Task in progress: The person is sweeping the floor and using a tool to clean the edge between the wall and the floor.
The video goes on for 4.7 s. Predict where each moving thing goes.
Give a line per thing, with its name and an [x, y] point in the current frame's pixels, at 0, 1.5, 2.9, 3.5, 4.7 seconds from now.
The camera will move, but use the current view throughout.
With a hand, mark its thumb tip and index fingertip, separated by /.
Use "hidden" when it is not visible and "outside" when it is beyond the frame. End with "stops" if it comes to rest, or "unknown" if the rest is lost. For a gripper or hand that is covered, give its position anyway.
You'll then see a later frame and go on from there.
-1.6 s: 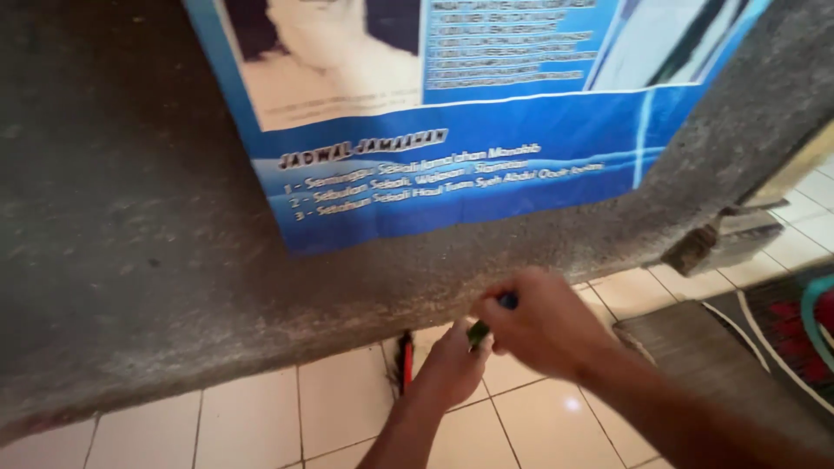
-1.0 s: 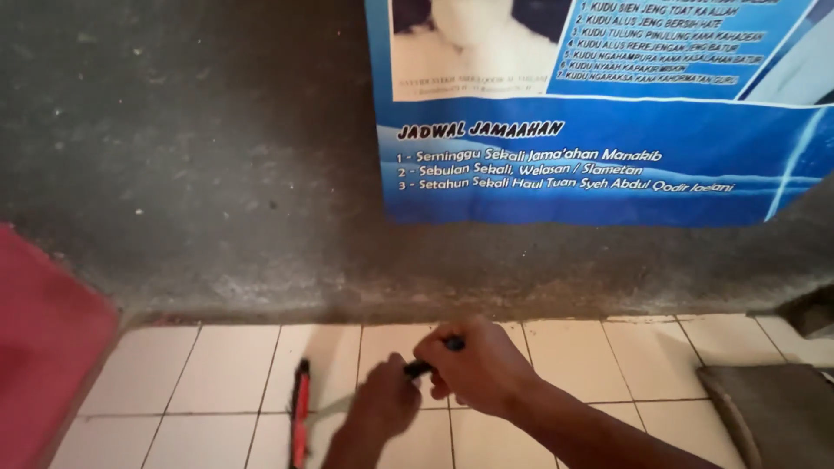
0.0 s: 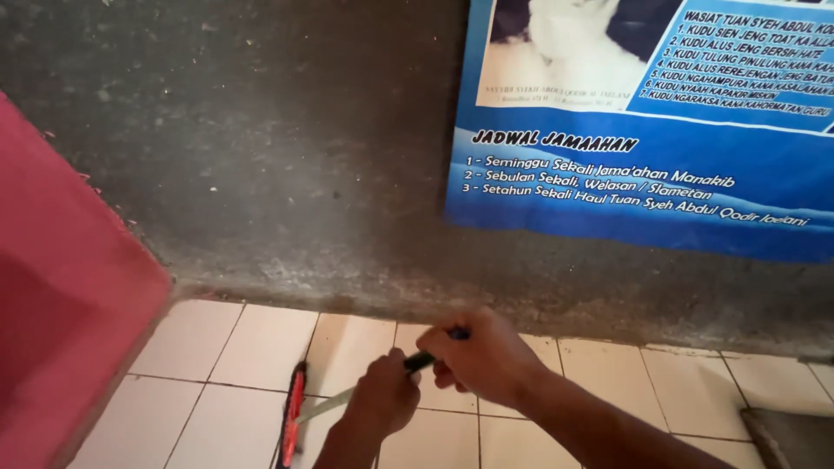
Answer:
broom with red head and green handle: [344, 397] [649, 415] outside outside outside
left hand: [415, 374]/[401, 374] [691, 389]/[675, 380] [593, 449]/[570, 434] outside outside
right hand: [427, 340]/[424, 355] [779, 372]/[765, 384] [635, 458]/[609, 438] outside outside

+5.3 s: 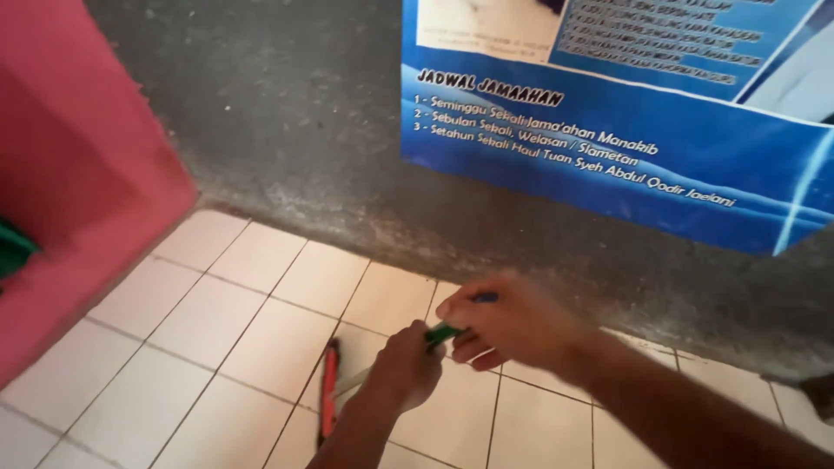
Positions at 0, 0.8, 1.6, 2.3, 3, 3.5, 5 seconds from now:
broom with red head and green handle: [365, 378] [587, 338] [578, 351] [447, 395] [585, 326] [454, 411] [571, 346]
left hand: [441, 346]/[427, 347] [607, 328]/[600, 310] [613, 345]/[596, 344] [508, 375]/[491, 373] [584, 330]/[581, 326] [515, 379]/[499, 376] [605, 330]/[589, 325]
right hand: [445, 308]/[442, 321] [625, 283]/[613, 295] [645, 315]/[637, 326] [556, 334]/[546, 350] [618, 280]/[606, 303] [552, 347]/[546, 365] [635, 294]/[635, 305]

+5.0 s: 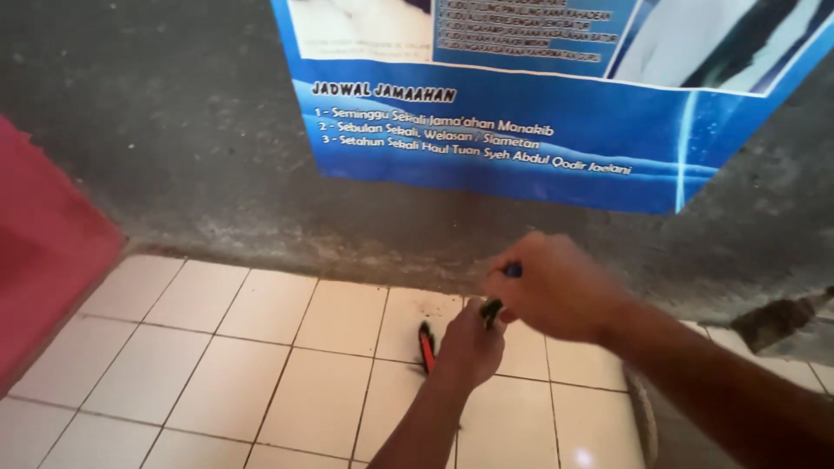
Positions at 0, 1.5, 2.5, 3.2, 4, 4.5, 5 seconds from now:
broom with red head and green handle: [456, 341] [308, 418] [351, 372] [432, 356] [334, 415] [442, 313] [282, 345]
left hand: [500, 318]/[489, 315] [388, 361]/[377, 361] [409, 348]/[410, 339] [479, 337]/[467, 333] [400, 377]/[390, 376] [471, 298]/[468, 293] [355, 328]/[351, 331]
right hand: [483, 284]/[493, 294] [380, 306]/[387, 320] [401, 306]/[410, 317] [459, 315]/[460, 312] [398, 344]/[397, 352] [443, 266]/[442, 264] [339, 283]/[343, 295]

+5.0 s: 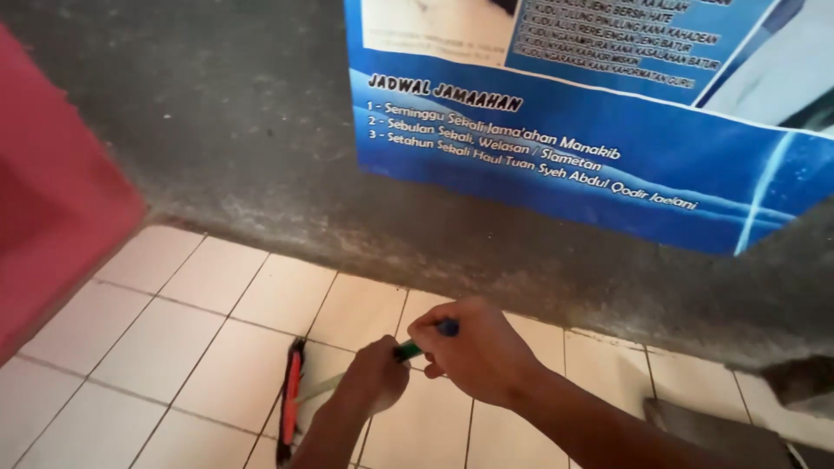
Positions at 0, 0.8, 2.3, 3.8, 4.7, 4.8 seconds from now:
broom with red head and green handle: [334, 383] [376, 294] [359, 278] [486, 281] [543, 301] [574, 301]
left hand: [402, 361]/[396, 363] [438, 282]/[441, 281] [408, 287]/[407, 287] [533, 300]/[528, 300] [594, 320]/[581, 317] [630, 318]/[613, 318]
right hand: [416, 332]/[414, 342] [436, 221]/[434, 233] [424, 234]/[421, 246] [549, 246]/[547, 261] [638, 264]/[625, 280] [677, 263]/[663, 275]

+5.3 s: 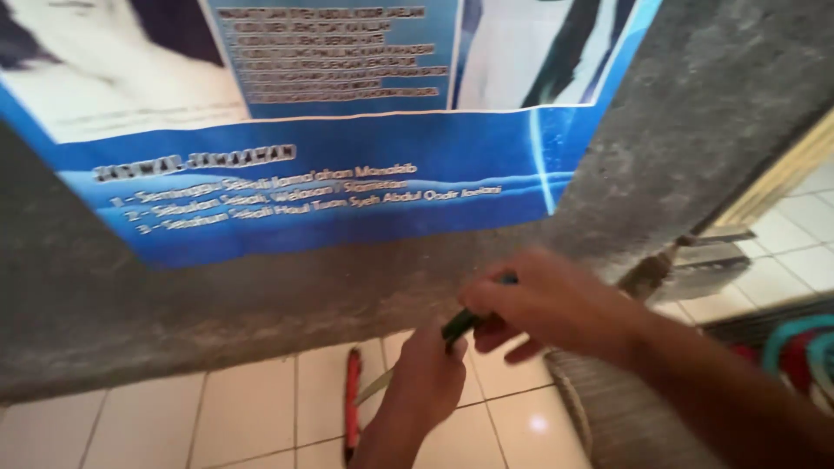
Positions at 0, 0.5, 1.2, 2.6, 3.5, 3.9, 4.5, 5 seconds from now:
broom with red head and green handle: [386, 380] [468, 399] [381, 421] outside outside outside outside outside
left hand: [461, 338]/[453, 332] [532, 363]/[513, 361] [440, 384]/[429, 380] [375, 421]/[369, 424] outside outside/[187, 463] outside outside
right hand: [466, 290]/[462, 310] [541, 328]/[547, 347] [468, 359]/[461, 365] [323, 434]/[339, 438] outside outside outside outside

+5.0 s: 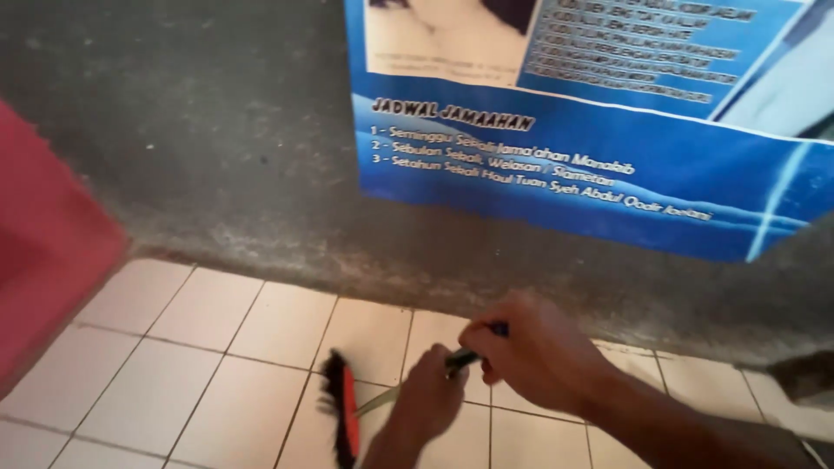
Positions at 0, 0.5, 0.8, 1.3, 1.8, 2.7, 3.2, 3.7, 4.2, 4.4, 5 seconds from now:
broom with red head and green handle: [388, 396] [302, 413] [378, 412] [421, 351] [411, 393] [390, 381] [498, 350] [404, 339] [598, 334] [613, 331] [376, 282]
left hand: [463, 366]/[446, 362] [379, 384]/[364, 384] [433, 389]/[423, 383] [489, 328]/[479, 322] [467, 386]/[458, 384] [458, 373]/[442, 371] [557, 345]/[550, 343] [460, 334]/[452, 334] [632, 343]/[635, 329] [646, 340]/[642, 326] [420, 284]/[422, 279]
right hand: [468, 334]/[470, 349] [390, 348]/[387, 360] [454, 355]/[451, 374] [503, 276]/[499, 294] [506, 357]/[499, 366] [486, 340]/[479, 350] [572, 300]/[569, 313] [492, 307]/[485, 305] [669, 298]/[661, 305] [699, 292]/[677, 299] [448, 249]/[439, 255]

